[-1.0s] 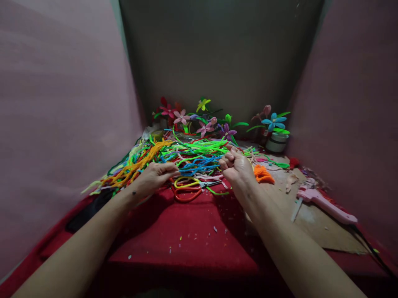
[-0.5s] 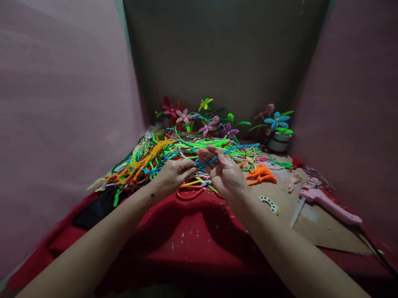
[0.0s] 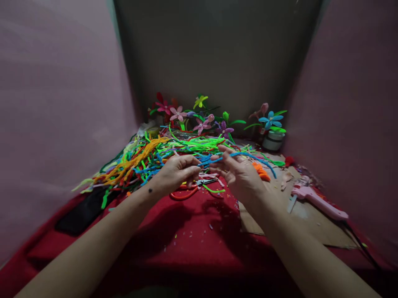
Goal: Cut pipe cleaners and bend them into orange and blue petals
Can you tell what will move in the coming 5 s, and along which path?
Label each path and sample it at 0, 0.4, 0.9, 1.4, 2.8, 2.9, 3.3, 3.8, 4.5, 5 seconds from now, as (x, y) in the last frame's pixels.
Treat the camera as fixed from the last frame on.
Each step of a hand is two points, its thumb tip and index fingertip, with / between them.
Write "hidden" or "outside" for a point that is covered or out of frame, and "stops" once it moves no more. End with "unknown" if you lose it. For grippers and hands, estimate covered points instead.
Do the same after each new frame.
blue pipe cleaner: (236, 155) (253, 161) (262, 159) (261, 163) (258, 165) (259, 165) (257, 164) (256, 161) (266, 160) (263, 158)
scissors with red and yellow handles: (193, 187) (193, 187) (193, 187) (192, 178) (201, 178) (201, 178) stops
left hand: (204, 171)/(202, 172) (203, 174)/(203, 177) (194, 174)/(191, 181) (189, 185)/(190, 182) (191, 183)/(200, 172) (190, 183)/(200, 172) (190, 183)/(200, 171) (191, 184)/(201, 172) (193, 185)/(203, 174) (196, 188)/(203, 181)
right hand: (222, 153)/(219, 147) (207, 168)/(208, 170) (223, 162)/(224, 163) (227, 164)/(228, 165) (225, 165)/(223, 166) (225, 166)/(223, 167) (223, 167)/(220, 170) (222, 169)/(217, 172) stops

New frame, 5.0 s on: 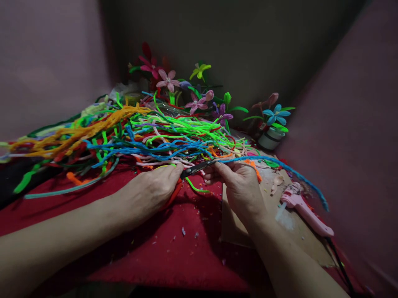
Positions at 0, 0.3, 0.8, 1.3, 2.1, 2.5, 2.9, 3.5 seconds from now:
blue pipe cleaner: (271, 159) (265, 153) (259, 164) (269, 165) (265, 168) (253, 165) (280, 175) (304, 192)
scissors with red and yellow handles: (183, 175) (180, 165) (183, 172) (181, 169) (177, 167) (177, 165) (179, 168) (181, 177)
left hand: (173, 181)/(185, 173) (182, 178)/(189, 161) (200, 187)/(199, 170) (197, 189)/(199, 172) (191, 185)/(193, 172) (190, 182)/(192, 167) (172, 176)/(186, 159) (168, 182)/(181, 166)
right hand: (213, 162)/(206, 168) (215, 164)/(211, 169) (199, 175)/(203, 181) (197, 182)/(201, 190) (198, 174)/(204, 185) (202, 172)/(205, 175) (212, 164)/(211, 166) (220, 159)/(218, 161)

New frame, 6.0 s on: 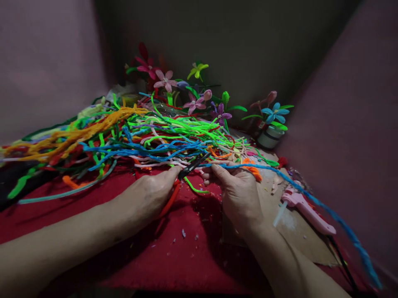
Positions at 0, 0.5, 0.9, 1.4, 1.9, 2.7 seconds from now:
blue pipe cleaner: (300, 190) (233, 180) (232, 161) (223, 171) (222, 173) (220, 167)
scissors with red and yellow handles: (180, 177) (177, 169) (181, 170) (178, 169) (177, 172) (179, 174)
left hand: (173, 181)/(183, 170) (194, 188)/(195, 171) (194, 186)/(191, 166) (196, 186)/(190, 165) (194, 190)/(195, 171) (198, 193)/(195, 170)
right hand: (213, 163)/(209, 165) (194, 185)/(188, 181) (210, 164)/(203, 165) (197, 175)/(195, 177) (200, 171)/(196, 174) (189, 185)/(190, 195)

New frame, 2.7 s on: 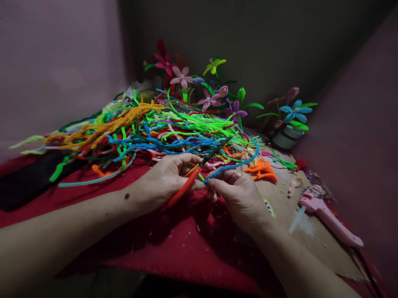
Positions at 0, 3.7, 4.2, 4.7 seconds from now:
blue pipe cleaner: (239, 165) (289, 170) (280, 166) (223, 172)
scissors with red and yellow handles: (197, 169) hidden hidden (186, 152)
right hand: (207, 180)/(208, 190) (236, 159)/(235, 163) (237, 160)/(234, 161) (220, 180)/(224, 188)

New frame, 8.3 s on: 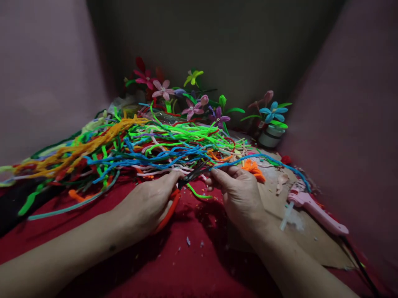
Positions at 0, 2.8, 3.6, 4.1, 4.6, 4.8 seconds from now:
blue pipe cleaner: (261, 156) (241, 158) (251, 151) (239, 164) (239, 167) (236, 164)
scissors with red and yellow handles: (180, 185) hidden (180, 177) (178, 178) (183, 174) (179, 172)
right hand: (212, 169)/(211, 172) (209, 175)/(209, 177) (197, 185)/(195, 182) (219, 163)/(218, 168) (212, 169)/(209, 173) (218, 164)/(215, 169)

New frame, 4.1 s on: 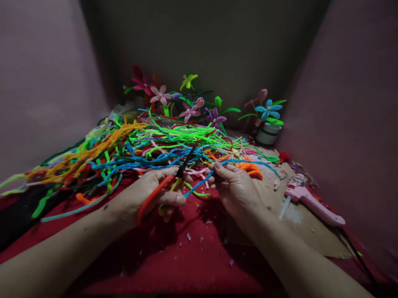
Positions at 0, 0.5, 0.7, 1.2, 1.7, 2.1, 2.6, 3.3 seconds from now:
blue pipe cleaner: (231, 161) (231, 164) (229, 162) (187, 180) (165, 205) (177, 198) (240, 154) (231, 160)
scissors with red and yellow handles: (175, 177) (179, 173) (175, 172) (164, 165) (179, 175) (177, 175) (122, 149) (180, 182)
left hand: (188, 195)/(192, 177) (195, 190)/(198, 178) (191, 188)/(192, 187) (178, 181)/(179, 173) (195, 190)/(195, 173) (197, 184)/(194, 170) (139, 157)/(142, 134) (172, 188)/(186, 173)
right hand: (213, 161)/(212, 166) (206, 167)/(204, 172) (212, 163)/(210, 167) (208, 164)/(210, 172) (198, 177)/(202, 180) (199, 178)/(201, 178) (214, 160)/(216, 164) (214, 160)/(218, 167)

